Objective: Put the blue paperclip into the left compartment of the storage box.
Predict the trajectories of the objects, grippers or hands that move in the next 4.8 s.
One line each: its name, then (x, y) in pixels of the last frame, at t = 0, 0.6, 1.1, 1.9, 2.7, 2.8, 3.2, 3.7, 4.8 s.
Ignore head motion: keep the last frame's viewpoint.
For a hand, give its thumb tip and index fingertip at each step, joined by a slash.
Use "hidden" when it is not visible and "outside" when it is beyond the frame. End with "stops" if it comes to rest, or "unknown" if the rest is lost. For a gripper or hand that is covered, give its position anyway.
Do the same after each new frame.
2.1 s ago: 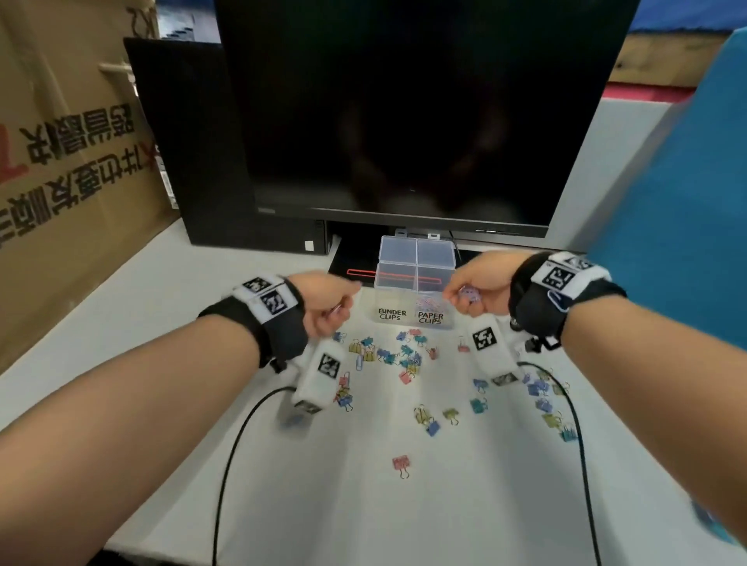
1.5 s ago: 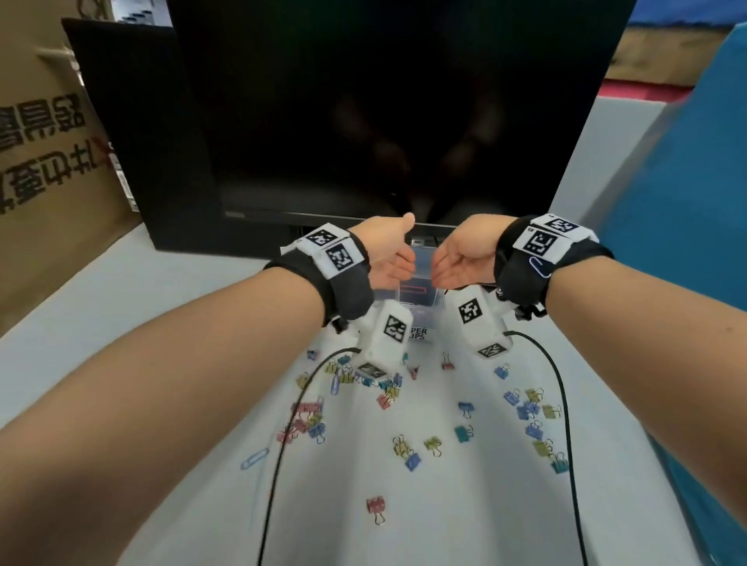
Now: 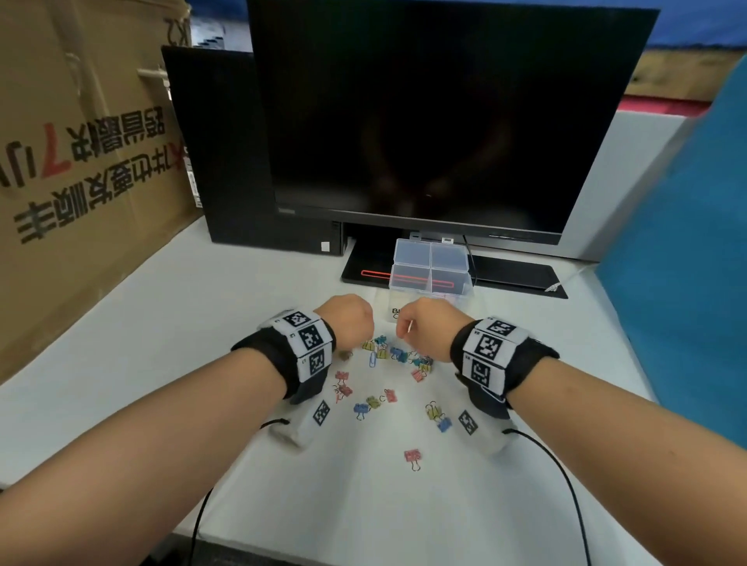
left hand: (362, 324)/(364, 333) (364, 347)/(362, 358) (361, 319)/(367, 325) (386, 343)/(391, 338) (398, 361)/(386, 346) (399, 358)/(387, 344) (399, 356)/(378, 343) (398, 353)/(380, 346) (353, 373)/(310, 380)
right hand: (412, 327)/(397, 336) (423, 325)/(417, 338) (404, 364)/(404, 354) (411, 371)/(411, 364) (508, 331)/(503, 339) (508, 339)/(506, 344) (462, 348)/(458, 360) (464, 366)/(460, 366) (420, 365)/(419, 357)

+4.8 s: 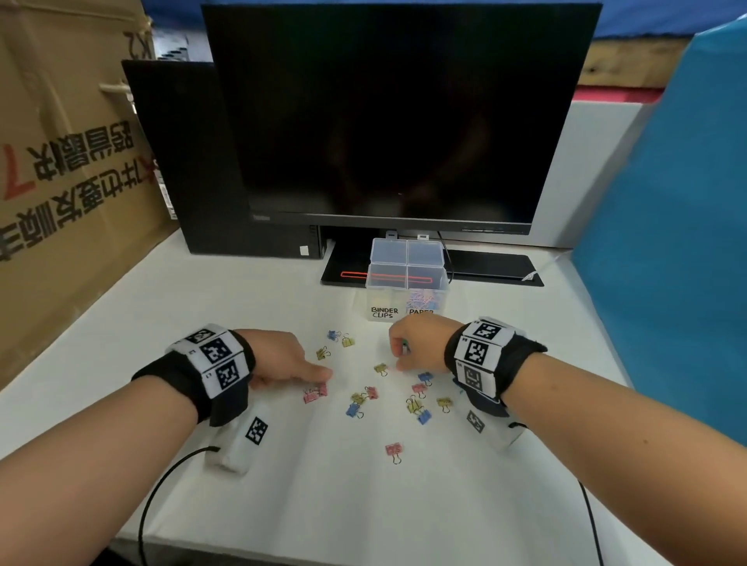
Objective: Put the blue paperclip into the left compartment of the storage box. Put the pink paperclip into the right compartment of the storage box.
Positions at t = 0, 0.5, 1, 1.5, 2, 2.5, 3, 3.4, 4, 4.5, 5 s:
pink binder clip: (393, 450) (393, 450) (393, 450) (393, 450) (393, 450) (393, 450) (393, 450) (405, 447) (413, 449) stops
bunch of colored binder clips: (403, 391) (403, 391) (403, 391) (403, 391) (403, 391) (403, 391) (403, 391) (437, 379) (428, 375) (421, 364) (421, 364)
left hand: (332, 374)/(291, 384) (295, 354)/(272, 357) (404, 241)/(405, 253) (413, 222)/(424, 252) (330, 394)/(315, 350) (348, 355)/(333, 319) (377, 413)/(356, 340) (406, 439)/(401, 354) (412, 379)/(419, 365) (394, 364)/(401, 358) (373, 287)/(380, 282)
right hand: (398, 362)/(398, 354) (418, 328)/(422, 345) (458, 285)/(456, 285) (463, 253)/(449, 260) (556, 352)/(527, 358) (511, 330)/(501, 320) (527, 387)/(507, 340) (471, 426)/(464, 369) (440, 386)/(433, 371) (457, 372)/(454, 371) (448, 326)/(444, 326)

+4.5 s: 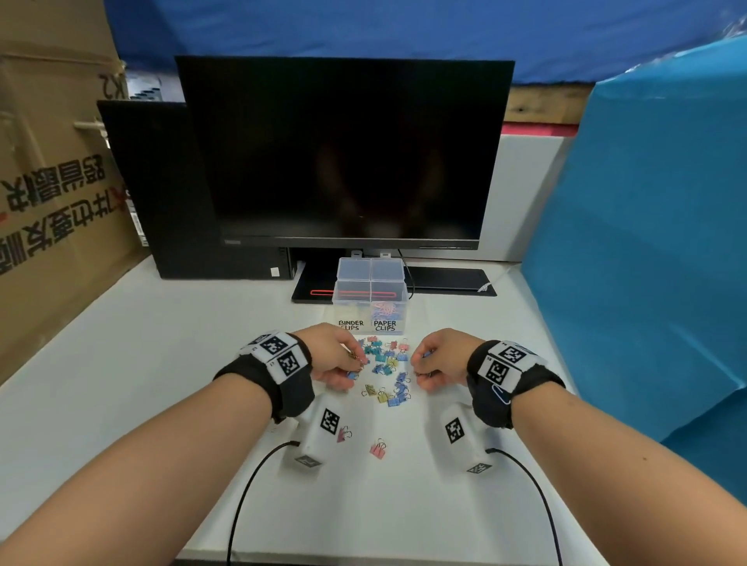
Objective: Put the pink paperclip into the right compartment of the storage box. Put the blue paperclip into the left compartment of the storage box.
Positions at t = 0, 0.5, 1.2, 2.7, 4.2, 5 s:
bunch of colored binder clips: (385, 369) (385, 369) (385, 369) (387, 387) (383, 383) (381, 394)
left hand: (359, 370)/(365, 364) (338, 300)/(344, 295) (336, 280)/(343, 276) (358, 357)/(381, 356) (367, 374)/(375, 366) (345, 284)/(349, 279)
right hand: (417, 374)/(413, 372) (407, 332)/(403, 333) (359, 282)/(348, 276) (417, 370)/(387, 365) (394, 380)/(393, 376) (400, 315)/(396, 312)

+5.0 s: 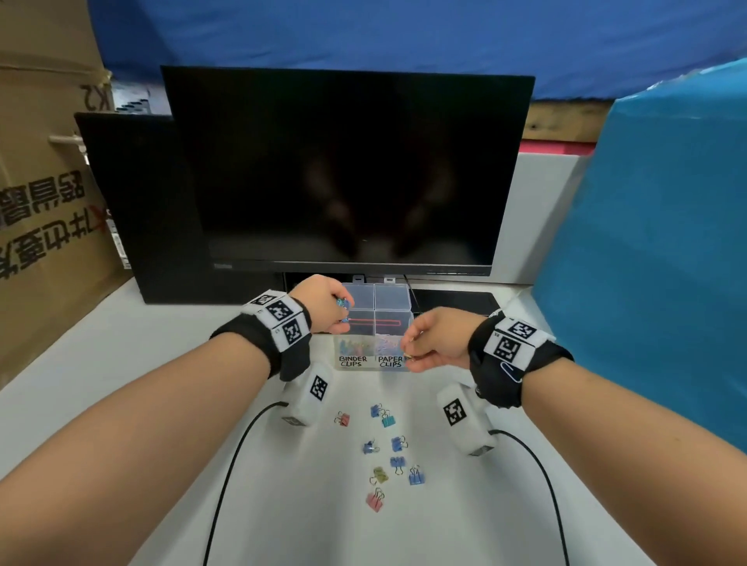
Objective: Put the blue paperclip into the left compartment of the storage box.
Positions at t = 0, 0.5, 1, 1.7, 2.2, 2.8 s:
bunch of colored binder clips: (389, 449) (389, 449) (389, 449) hidden hidden (401, 424)
left hand: (348, 317)/(352, 311) (347, 320)/(356, 304) (372, 346)/(369, 333) (381, 469)/(373, 437) (383, 435)/(372, 424) (370, 431)/(370, 429)
right hand: (409, 353)/(406, 352) (361, 312)/(356, 304) (407, 363)/(393, 346) (382, 450)/(374, 432) (389, 431)/(389, 435) (381, 422)/(378, 423)

